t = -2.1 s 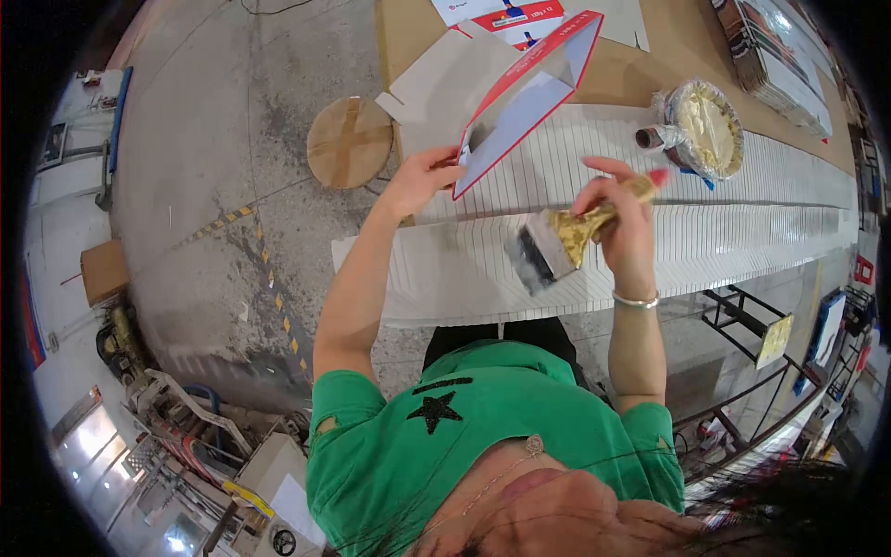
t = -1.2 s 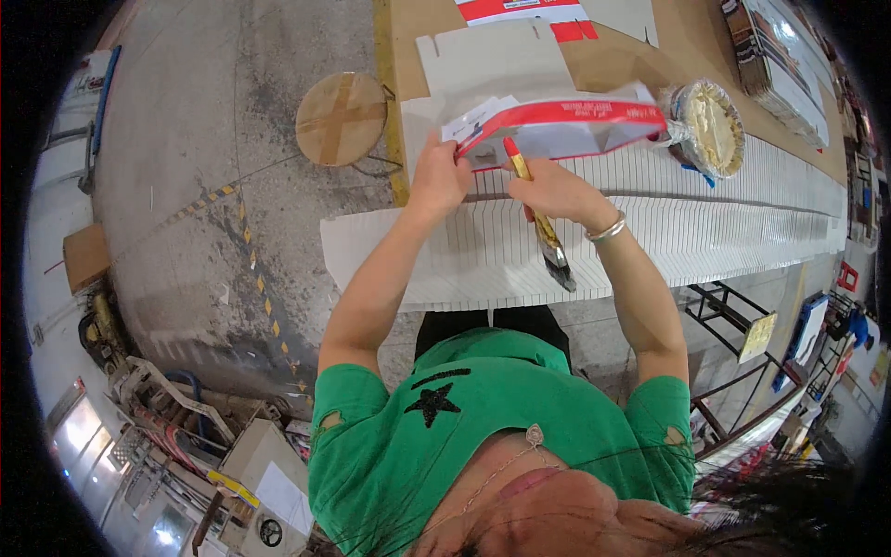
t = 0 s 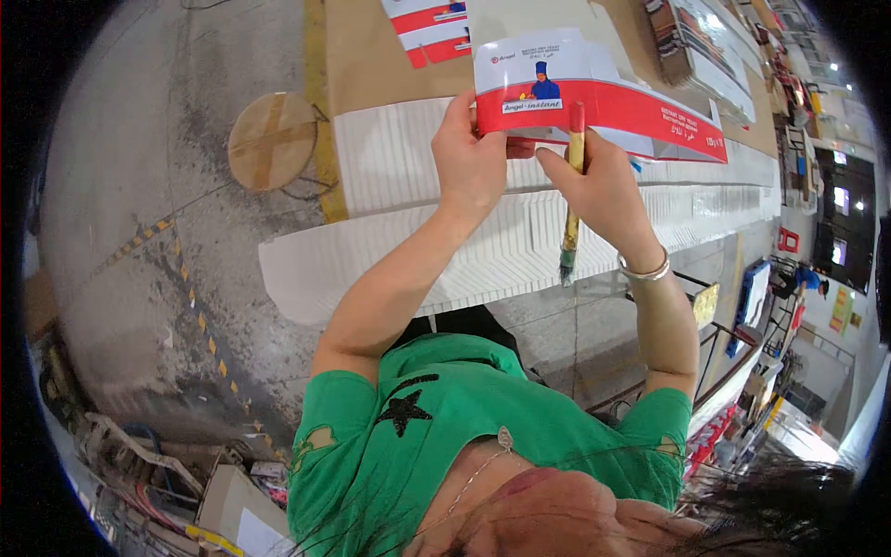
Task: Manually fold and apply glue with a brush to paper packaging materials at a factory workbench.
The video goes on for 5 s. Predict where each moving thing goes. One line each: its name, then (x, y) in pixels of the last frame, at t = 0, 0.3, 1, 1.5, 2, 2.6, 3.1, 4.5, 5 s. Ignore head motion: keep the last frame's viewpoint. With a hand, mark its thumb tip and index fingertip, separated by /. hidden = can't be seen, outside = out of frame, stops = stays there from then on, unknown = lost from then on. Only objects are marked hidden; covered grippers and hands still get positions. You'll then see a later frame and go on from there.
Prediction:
yellow glue brush with red tip: (572, 202) (664, 170) (746, 167) (761, 233) (704, 393) (772, 353) (771, 310) (795, 342) (784, 314)
red and white printed carton sleeve: (578, 91) (647, 83) (785, 153) (795, 176) (790, 190) (783, 213) (785, 213) (779, 194) (793, 209)
left hand: (503, 122)/(496, 92) (559, 97)/(553, 70) (721, 146)/(717, 122) (742, 165)/(743, 144) (726, 166)/(724, 148) (722, 186)/(725, 168) (721, 193)/(732, 178) (722, 180)/(725, 169) (731, 198)/(742, 176)
right hand: (552, 157)/(568, 167) (651, 191)/(649, 178) (743, 174)/(749, 166) (749, 238)/(752, 238) (724, 360)/(712, 368) (757, 362)/(770, 363) (760, 312)/(772, 311) (791, 357)/(800, 350) (775, 316)/(787, 314)

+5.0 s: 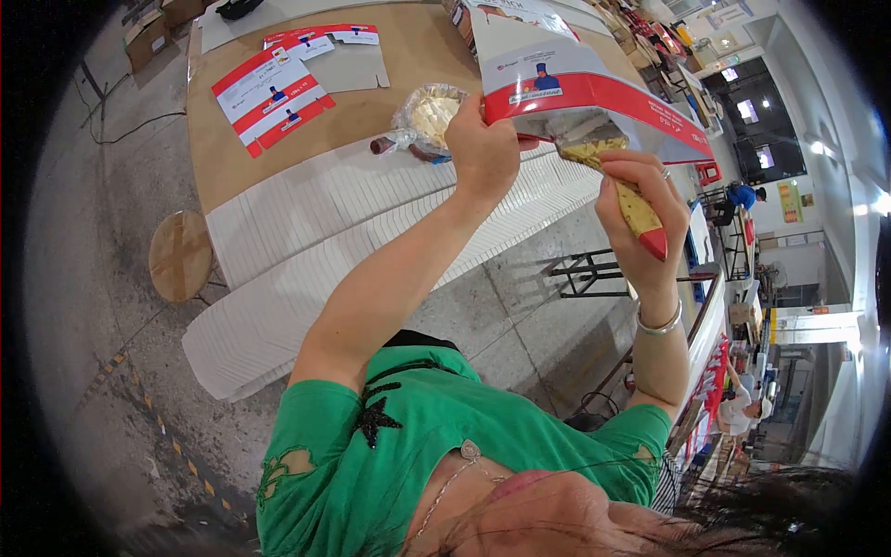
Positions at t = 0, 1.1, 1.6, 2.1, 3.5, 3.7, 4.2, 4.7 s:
yellow glue brush with red tip: (613, 174) (582, 158) (592, 153) (600, 159) hidden (590, 167) (639, 263) (520, 227)
red and white printed carton sleeve: (585, 86) (570, 79) (566, 78) (562, 77) (560, 81) (561, 82) (533, 101) (562, 131)
left hand: (508, 119)/(514, 95) (500, 111)/(503, 90) (497, 106)/(500, 88) (491, 110)/(497, 88) (489, 109)/(496, 94) (490, 112)/(499, 95) (459, 116)/(473, 106) (473, 133)/(485, 120)
right hand: (606, 184)/(613, 170) (578, 171)/(584, 156) (584, 167)/(589, 152) (594, 174)/(597, 157) unknown

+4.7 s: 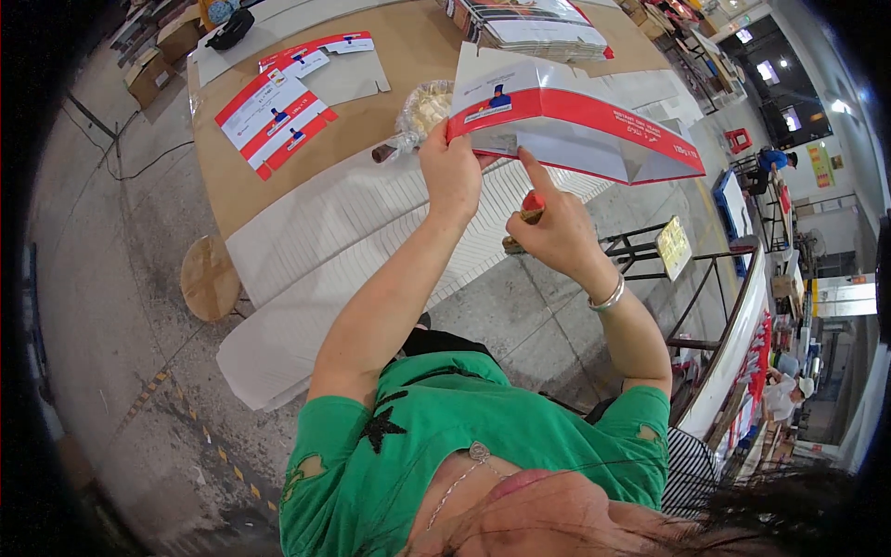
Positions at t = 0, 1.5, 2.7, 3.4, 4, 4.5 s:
yellow glue brush with red tip: (526, 223) (537, 230) (564, 211) (550, 142) (502, 88) (456, 96)
red and white printed carton sleeve: (560, 114) (532, 97) (261, 64) (414, 55) stops
flat red and white printed carton: (274, 121) (274, 121) (274, 121) (250, 141) (242, 187) (203, 209)
left hand: (465, 129)/(477, 114) (458, 135)/(458, 111) (228, 124)/(221, 109) (263, 168)/(238, 169) (265, 165)/(240, 160) (151, 243)/(148, 260)
right hand: (519, 217)/(525, 150) (529, 222)/(515, 176) (564, 199)/(560, 166) (552, 144)/(550, 137) (512, 77)/(514, 79) (454, 91)/(454, 89)

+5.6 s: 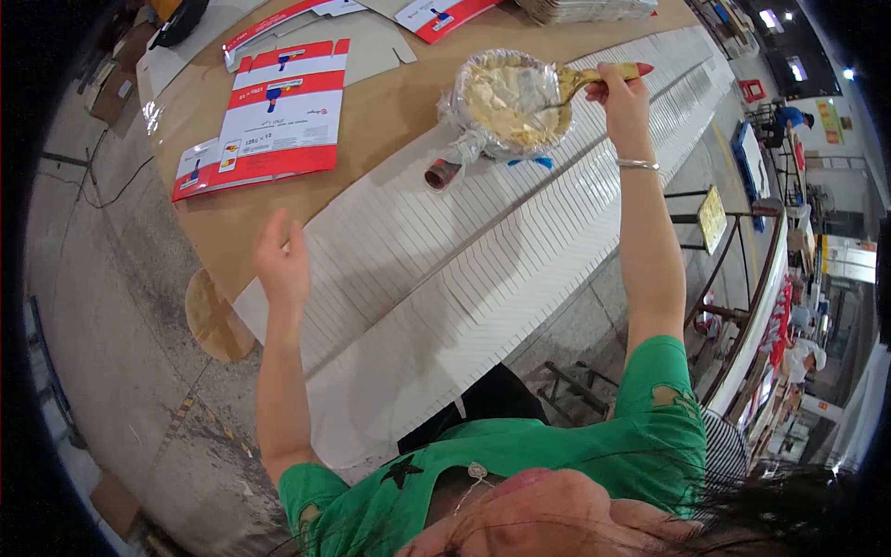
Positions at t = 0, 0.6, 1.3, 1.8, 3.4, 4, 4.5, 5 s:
yellow glue brush with red tip: (578, 79) (680, 281) (641, 316) (632, 297) (631, 285) (602, 316) (587, 337) (595, 380)
fanned row of white carton blanks: (515, 272) (515, 272) (580, 238) (581, 234) (573, 233) (561, 236) (548, 243) (484, 292)
left hand: (291, 224)/(281, 214) (521, 280)/(522, 267) (546, 289)/(549, 240) (546, 276)/(554, 249) (549, 279)/(558, 251) (553, 273)/(555, 257) (563, 273)/(559, 264) (482, 348)/(473, 301)
right hand: (602, 65)/(595, 66) (710, 288)/(700, 285) (665, 320)/(657, 319) (651, 300)/(640, 298) (646, 277)/(639, 282) (614, 311)/(610, 317) (603, 335)/(598, 337) (621, 376)/(609, 377)

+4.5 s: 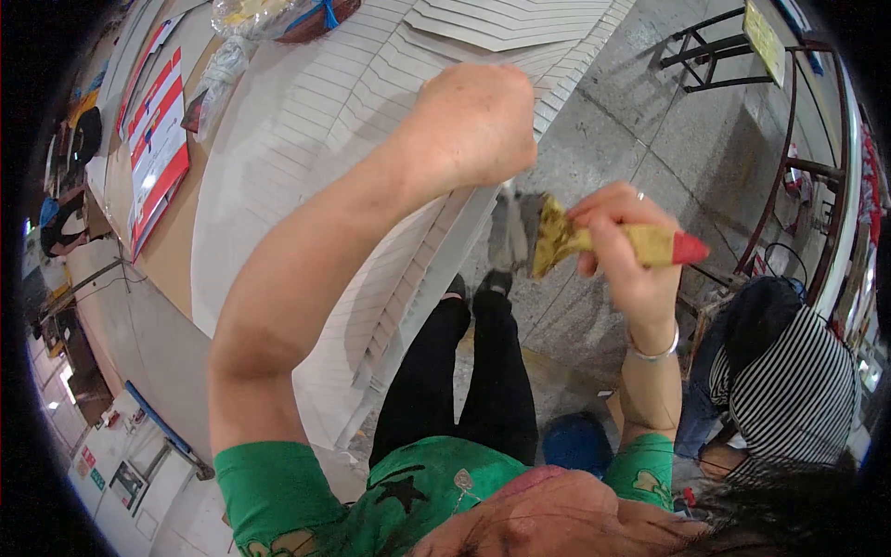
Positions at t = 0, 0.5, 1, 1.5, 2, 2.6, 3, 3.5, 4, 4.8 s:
yellow glue brush with red tip: (578, 238) (624, 316) (602, 256) (532, 268) (522, 288) (470, 365) (504, 410) (502, 420) (453, 383) (428, 405)
fanned row of white carton blanks: (439, 91) (391, 208) (386, 209) (385, 208) (373, 208) (365, 218) (355, 208) (343, 296) (330, 309) (326, 317)
left hand: (500, 129)/(493, 117) (436, 285)/(376, 227) (382, 284)/(363, 251) (384, 291)/(372, 269) (392, 286)/(379, 265) (396, 287)/(385, 284) (408, 281)/(386, 263) (374, 368)/(330, 331) (341, 371)/(335, 355) (351, 369)/(344, 355)
right hand: (610, 228)/(604, 233) (673, 306)/(650, 308) (654, 248)/(628, 245) (570, 246)/(555, 251) (541, 293)/(537, 301) (493, 359)/(494, 364) (523, 411)/(517, 405) (534, 420)/(519, 417) (471, 374)/(464, 372) (447, 403)/(443, 406)

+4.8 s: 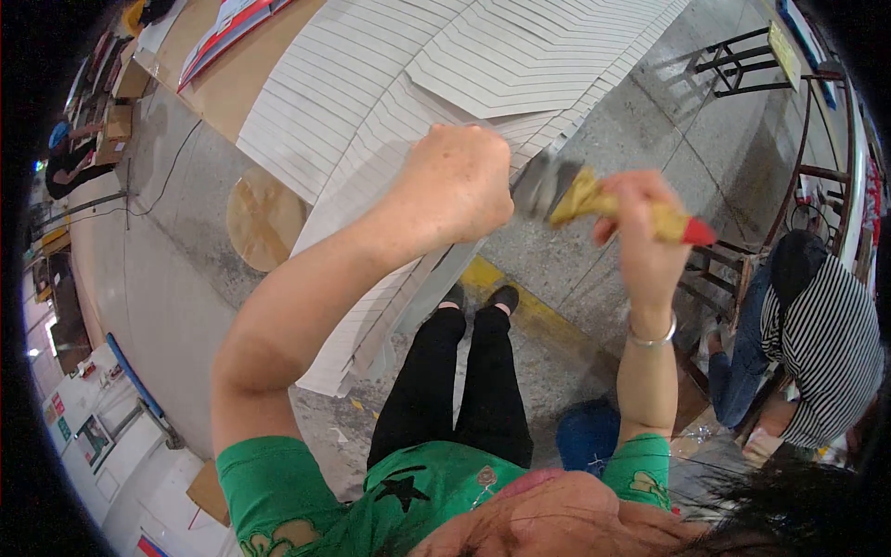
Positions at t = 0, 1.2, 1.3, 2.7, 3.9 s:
yellow glue brush with red tip: (599, 201) (599, 326) (595, 326) (543, 284) (535, 365)
fanned row of white carton blanks: (473, 104) (442, 171) (442, 171) (417, 182) (394, 204)
left hand: (478, 181)/(466, 170) (452, 248)/(408, 204) (445, 249)/(400, 204) (424, 254)/(419, 250) (410, 269)/(390, 218)
right hand: (630, 186)/(619, 196) (634, 321)/(617, 321) (628, 323)/(611, 323) (574, 278)/(561, 280) (565, 362)/(550, 361)

